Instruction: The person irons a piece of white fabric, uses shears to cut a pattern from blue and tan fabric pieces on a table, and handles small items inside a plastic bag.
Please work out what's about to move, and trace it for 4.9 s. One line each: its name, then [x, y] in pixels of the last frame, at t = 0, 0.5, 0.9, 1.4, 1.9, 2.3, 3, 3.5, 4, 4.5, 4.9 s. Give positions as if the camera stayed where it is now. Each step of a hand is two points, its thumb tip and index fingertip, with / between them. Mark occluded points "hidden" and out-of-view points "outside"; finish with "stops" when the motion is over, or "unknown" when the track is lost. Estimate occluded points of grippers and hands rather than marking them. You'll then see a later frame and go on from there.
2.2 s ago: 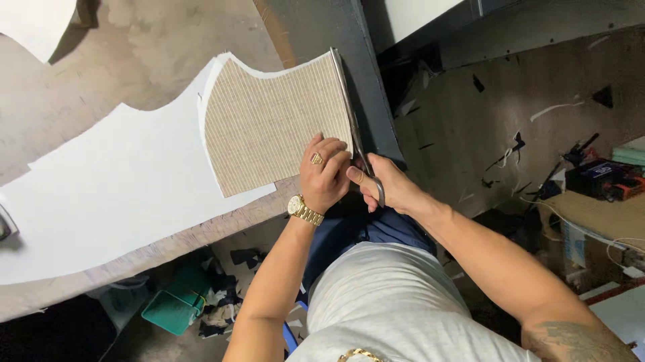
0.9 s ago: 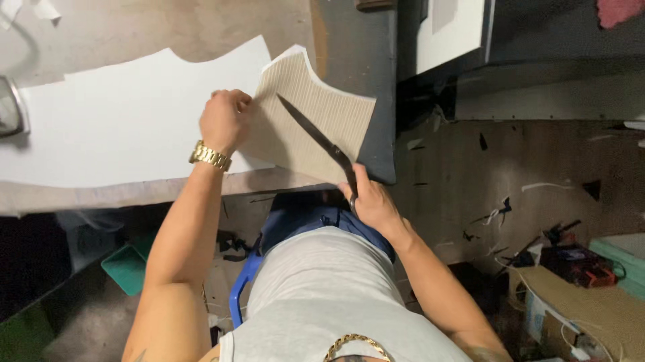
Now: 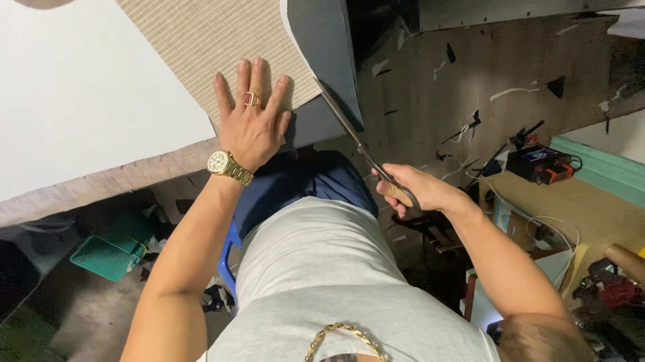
tan striped fabric piece with white backing: [227, 40] [235, 55] [234, 59] [233, 57] [230, 58] [228, 55] [213, 45] [193, 12] outside outside outside
large dark tailor's shears: [363, 149] [353, 136] [352, 135] [343, 126] [337, 122] [332, 115] [323, 112] [309, 107] [295, 110] [287, 106] [273, 105]
left hand: [292, 110]/[288, 75] [283, 112]/[284, 75] [283, 113]/[284, 76] [282, 114]/[280, 74] [280, 114]/[278, 74] [279, 112]/[277, 75] [282, 91]/[291, 80] [269, 90]/[273, 75] [283, 61]/[267, 11] [269, 52]/[265, 26] [250, 35]/[260, 21]
right hand: [376, 185]/[374, 185] [364, 176]/[364, 172] [362, 177]/[363, 172] [346, 172]/[350, 158] [334, 167]/[345, 159] [328, 161]/[339, 150] [316, 154]/[330, 155] [296, 149]/[309, 152] [274, 150]/[291, 156] [258, 143]/[278, 151] [243, 140]/[257, 147]

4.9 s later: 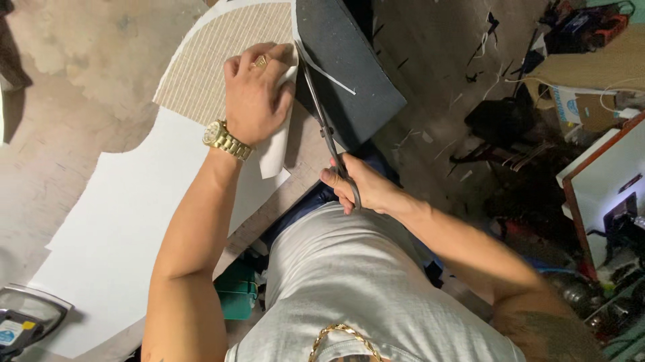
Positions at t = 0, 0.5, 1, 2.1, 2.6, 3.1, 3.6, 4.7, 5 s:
tan striped fabric piece with white backing: [230, 65] [228, 66] [221, 64] [231, 78] [270, 117] [279, 133] [280, 134] [279, 133] [275, 130]
large dark tailor's shears: [326, 131] [310, 120] [300, 115] [471, 151] [420, 134] [386, 121] [379, 121] [384, 114] [386, 113]
left hand: [289, 88]/[291, 72] [280, 85]/[282, 76] [275, 79]/[284, 54] [309, 95]/[299, 64] [344, 170]/[326, 155] [320, 136]/[307, 121] stops
right hand: [320, 172]/[328, 170] [291, 162]/[309, 160] [283, 159]/[295, 156] [443, 146]/[437, 161] [446, 160]/[445, 159] [414, 155]/[400, 145] [397, 162]/[390, 144] [403, 155]/[401, 137] [412, 151]/[410, 141]

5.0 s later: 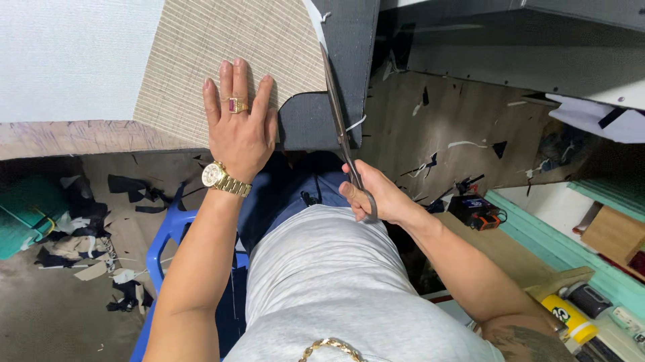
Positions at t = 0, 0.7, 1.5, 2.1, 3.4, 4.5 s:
tan striped fabric piece with white backing: [230, 55] [232, 58] [226, 70] [225, 72] stops
large dark tailor's shears: [343, 137] [345, 116] [338, 136] [326, 132] [336, 108] [337, 77]
left hand: [270, 105]/[271, 79] [270, 106]/[271, 79] [319, 115]/[308, 80] [303, 108]/[306, 96] stops
right hand: [340, 185]/[342, 179] [339, 160]/[344, 159] [342, 183]/[335, 177] [311, 174]/[321, 165] [342, 160]/[342, 155] [347, 127]/[351, 129]

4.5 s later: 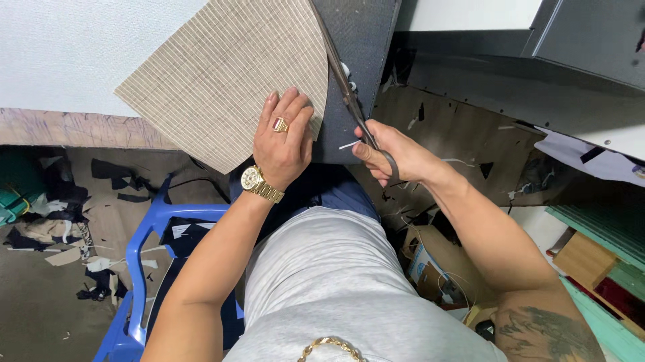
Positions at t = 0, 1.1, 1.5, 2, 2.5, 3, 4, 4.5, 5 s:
tan striped fabric piece with white backing: [230, 75] [233, 68] [232, 69] [242, 56] [242, 74] [39, 134] outside stops
large dark tailor's shears: [349, 99] [338, 57] [399, 66] [382, 51] outside outside stops
left hand: [308, 121]/[313, 109] [310, 121]/[313, 108] [322, 92]/[324, 56] [234, 85]/[232, 79] [164, 121]/[161, 116] outside unknown
right hand: [350, 145]/[353, 146] [338, 107]/[346, 108] [397, 132]/[389, 116] [368, 111]/[381, 109] [337, 45]/[348, 8] outside outside outside outside

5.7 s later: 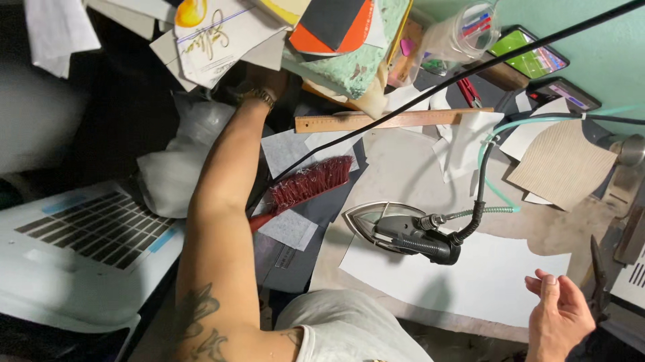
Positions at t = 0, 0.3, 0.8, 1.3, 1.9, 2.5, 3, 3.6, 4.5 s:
small clear plastic bag of wrapped items: hidden hidden [241, 134] [309, 264] [292, 257] [292, 278] [314, 284] [326, 277] [326, 272]
left hand: [282, 71]/[276, 74] [235, 66]/[229, 62] [227, 121]/[225, 124] [289, 286]/[286, 282] [268, 273]/[271, 267] [257, 280]/[262, 269] [295, 286]/[305, 286] [328, 279]/[327, 258] [308, 266]/[308, 253]
right hand: [552, 277]/[555, 277] [545, 272]/[545, 273] [526, 283]/[533, 277] [335, 257]/[332, 234] [322, 256]/[317, 237] [301, 290]/[300, 277] [310, 298]/[309, 252] [318, 291]/[333, 242] [323, 277]/[332, 256]

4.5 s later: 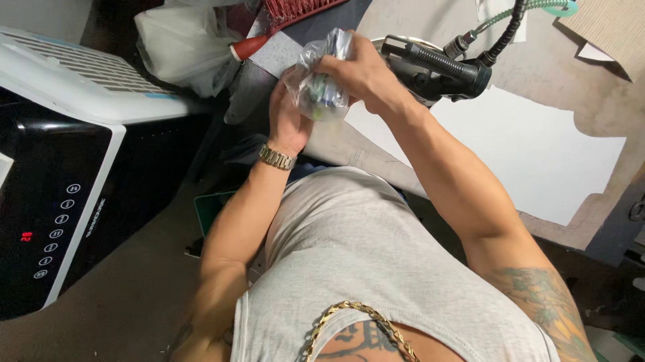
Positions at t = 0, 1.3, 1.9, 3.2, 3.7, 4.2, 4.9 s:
small clear plastic bag of wrapped items: [322, 80] [326, 94] [331, 110] [314, 125] [302, 126] [322, 216] [309, 199]
left hand: [302, 75]/[304, 68] [296, 97]/[305, 78] [318, 119]/[325, 112] [302, 113]/[300, 121] [322, 148]/[313, 154] [302, 346]/[305, 270] [255, 142]/[243, 155]
right hand: [316, 64]/[329, 53] [330, 68]/[332, 73] [356, 60]/[314, 66] [326, 107]/[295, 136] [329, 158]/[310, 119] [331, 214]/[325, 213] [317, 201]/[318, 202]

